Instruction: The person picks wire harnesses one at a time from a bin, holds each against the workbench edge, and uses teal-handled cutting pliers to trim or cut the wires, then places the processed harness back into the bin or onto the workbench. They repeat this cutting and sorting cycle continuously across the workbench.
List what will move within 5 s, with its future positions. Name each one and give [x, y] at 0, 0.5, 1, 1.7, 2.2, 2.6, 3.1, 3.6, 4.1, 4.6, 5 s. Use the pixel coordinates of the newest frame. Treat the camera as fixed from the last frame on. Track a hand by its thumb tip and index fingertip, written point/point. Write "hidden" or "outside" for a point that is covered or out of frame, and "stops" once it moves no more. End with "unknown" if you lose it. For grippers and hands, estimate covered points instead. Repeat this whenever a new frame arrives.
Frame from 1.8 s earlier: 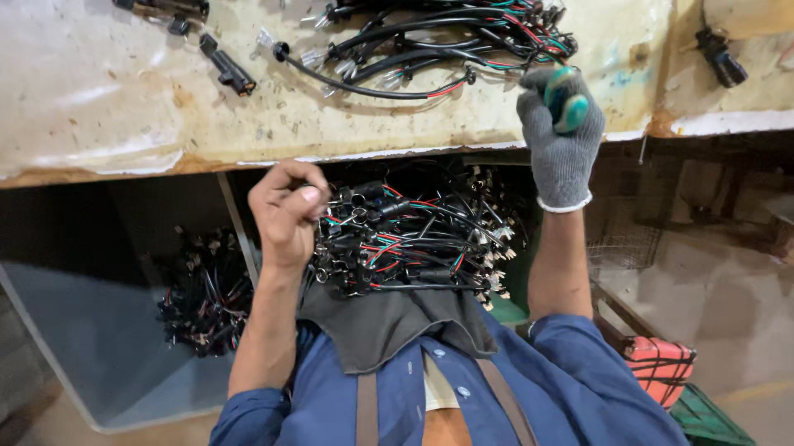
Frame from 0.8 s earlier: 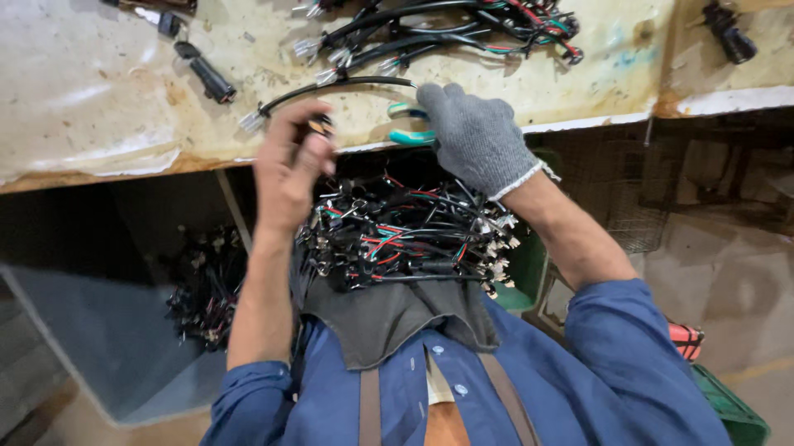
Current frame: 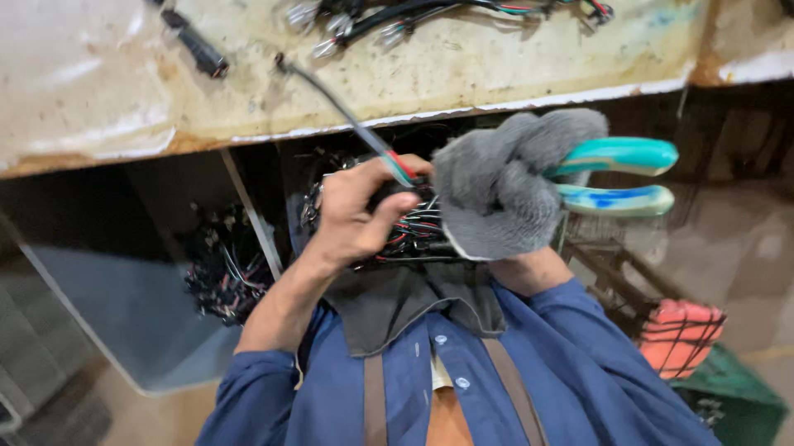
teal-handled pliers: [589, 177] [534, 46] [488, 26] [490, 28] [608, 27] [583, 59] [551, 112] [485, 134] [507, 93] [458, 136] [456, 70]
black wire harness: [345, 114] [475, 220] hidden hidden hidden hidden hidden hidden hidden hidden hidden
black wire harness: hidden hidden hidden hidden hidden [431, 20] [397, 39] [349, 64] [341, 26] [378, 24] [380, 17]
black wire harness: hidden hidden hidden hidden hidden hidden outside [419, 22] outside outside outside
black ignition switch with keys: [395, 195] [355, 207] hidden hidden hidden hidden hidden hidden hidden hidden hidden
black ignition switch with keys: hidden hidden hidden hidden outside [322, 176] [349, 160] [414, 127] [395, 98] [360, 134] [384, 171]
left hand: [404, 192]/[408, 169] [382, 228]/[395, 175] outside outside outside [320, 185]/[329, 153] [373, 150]/[358, 110] [451, 118]/[439, 107] [427, 93]/[420, 88] [378, 139]/[373, 106] [397, 172]/[405, 150]
right hand: [463, 164]/[461, 149] [518, 18]/[529, 3] [495, 18]/outside [504, 30]/outside [584, 12]/[594, 11] [596, 43]/[597, 4] [545, 77]/[546, 63] [490, 125]/[481, 108] [521, 84]/[517, 55] [468, 110]/[469, 93] [438, 82]/[431, 61]

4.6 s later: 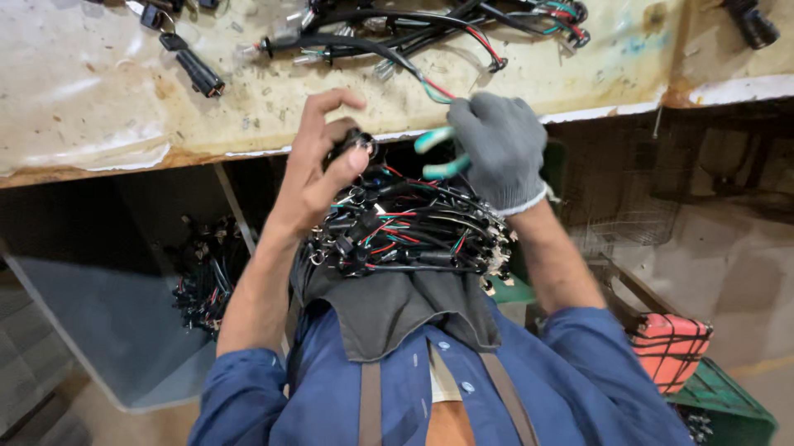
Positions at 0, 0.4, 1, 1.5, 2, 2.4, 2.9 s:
teal-handled pliers: [447, 154] [443, 91] [591, 200] [558, 77] [478, 99] [491, 100] [485, 268]
black wire harness: [370, 47] [371, 41] [366, 122] [442, 227] hidden hidden hidden
black wire harness: [424, 17] [424, 17] [424, 17] [424, 17] [422, 41] [416, 49] [379, 106]
black ignition switch with keys: [351, 151] [375, 186] [382, 217] [363, 241] hidden hidden hidden
black ignition switch with keys: [198, 69] [198, 69] [198, 69] [198, 69] [194, 85] [385, 222] [399, 213]
left hand: [369, 156]/[364, 124] [387, 187]/[395, 166] [396, 214]/[396, 188] [388, 276]/[413, 234] [237, 98]/[209, 70] [410, 225]/[406, 188] [404, 221]/[420, 175]
right hand: [456, 129]/[456, 113] [426, 102]/[419, 83] [446, 189]/[446, 181] [521, 74]/[524, 60] [479, 110]/[494, 94] [499, 113]/[510, 91] [447, 209]/[453, 203]

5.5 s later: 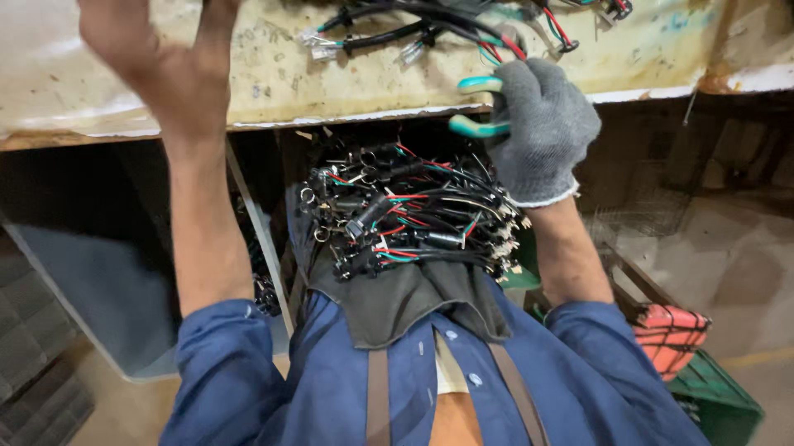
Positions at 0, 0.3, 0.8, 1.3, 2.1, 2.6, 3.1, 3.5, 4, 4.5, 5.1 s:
teal-handled pliers: [484, 107] [438, 108] [443, 184] [473, 143] [585, 130] [546, 76] [514, 32] [451, 33] [616, 32] [465, 58] [490, 51]
black wire harness: [428, 12] [394, 21] [391, 61] [395, 71] [381, 75] [470, 156] [448, 260] hidden hidden hidden hidden
black wire harness: hidden hidden hidden hidden hidden hidden hidden hidden hidden [347, 67] [394, 3]
black ignition switch with keys: hidden [341, 156] [391, 161] [403, 160] [393, 180] [380, 227] [366, 258] [378, 276] stops
right hand: [481, 95]/[489, 79] [466, 115]/[456, 90] [449, 152]/[445, 126] [449, 139]/[453, 144] [449, 144]/[453, 131] [455, 29]/[456, 17] [494, 63]/[493, 45] [410, 58]/[405, 46] outside [468, 61]/[476, 31] [472, 52]/[499, 38]

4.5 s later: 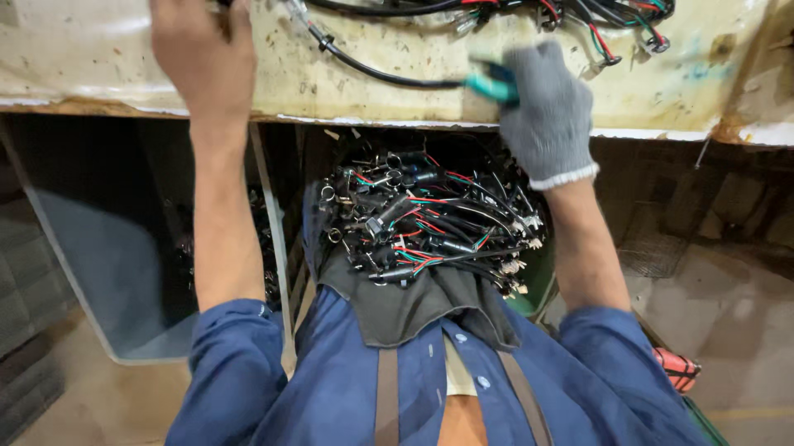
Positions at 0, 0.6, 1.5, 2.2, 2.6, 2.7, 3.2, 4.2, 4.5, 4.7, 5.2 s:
teal-handled pliers: [496, 82] [522, 78] [568, 112] [608, 165] [469, 34] [481, 67] [479, 113] [607, 230] [534, 66] [510, 66] [525, 73]
black wire harness: [385, 77] [438, 24] [469, 40] [381, 150] [457, 281] hidden hidden hidden hidden hidden hidden
black wire harness: hidden hidden hidden hidden hidden hidden [397, 77] [336, 175] [543, 300] [473, 265] hidden
black ignition switch with keys: hidden [403, 157] [417, 180] [426, 216] [388, 259] hidden hidden hidden hidden hidden hidden
black ignition switch with keys: hidden hidden hidden hidden hidden hidden outside [410, 209] [399, 231] [397, 268] [397, 268]
right hand: [499, 85]/[510, 58] [504, 77]/[533, 67] [508, 120]/[519, 115] [459, 176]/[468, 166] [506, 50]/[506, 35] [498, 72]/[495, 56] [488, 121]/[507, 96] [468, 195]/[482, 178] [519, 67]/[530, 47] [521, 73]/[529, 50] [519, 70]/[543, 54]

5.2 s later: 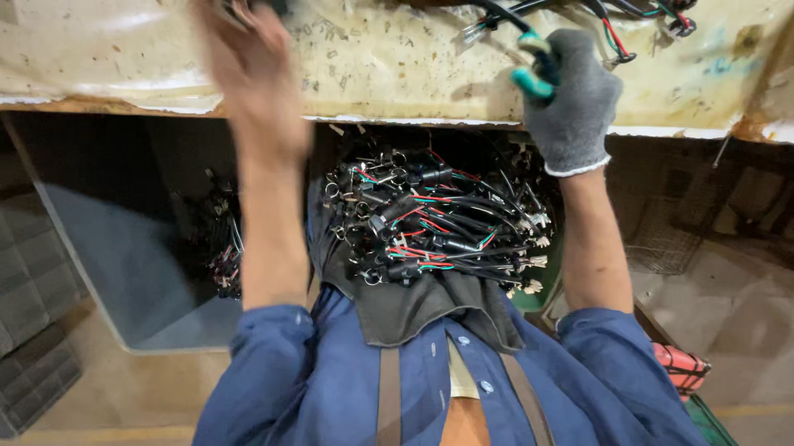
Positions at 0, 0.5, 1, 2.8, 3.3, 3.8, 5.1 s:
teal-handled pliers: [536, 67] [590, 164] [468, 271] [593, 67] [577, 88] [602, 89] [518, 220]
black wire harness: [484, 6] [437, 76] [401, 97] hidden hidden hidden hidden
black wire harness: hidden hidden hidden outside [520, 26] [524, 22] [450, 90]
black ignition switch with keys: hidden [422, 172] [426, 204] hidden hidden hidden hidden
black ignition switch with keys: hidden hidden hidden hidden hidden outside [432, 192]
right hand: [530, 64]/[555, 47] [542, 150]/[554, 145] [470, 202]/[463, 195] [597, 62]/[613, 55] [576, 91]/[601, 74] [587, 91]/[614, 50] [454, 217]/[463, 192]

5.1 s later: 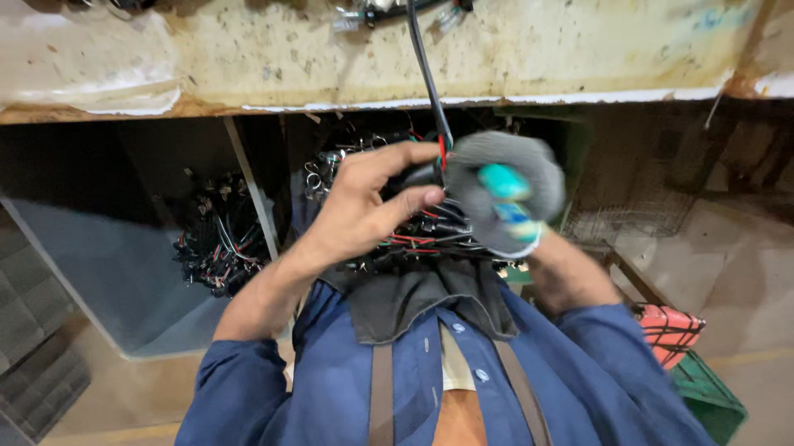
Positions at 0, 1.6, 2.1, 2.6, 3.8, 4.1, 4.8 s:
teal-handled pliers: [506, 202] outside hidden hidden [443, 244] [451, 225] [527, 61]
black wire harness: [424, 68] [466, 250] hidden hidden hidden hidden hidden
black wire harness: hidden hidden outside hidden [348, 116] [338, 100] [294, 154]
black ignition switch with keys: [416, 178] [382, 216] [396, 219] [396, 219] hidden hidden hidden
black ignition switch with keys: hidden outside outside [236, 53] [404, 178] [403, 177] [379, 186]
left hand: [436, 198]/[439, 155] [381, 245]/[420, 220] outside [256, 43]/outside [418, 184]/[429, 164] [416, 177]/[425, 161] [410, 212]/[392, 171]
right hand: [440, 204]/[447, 177] [520, 9]/outside outside unknown

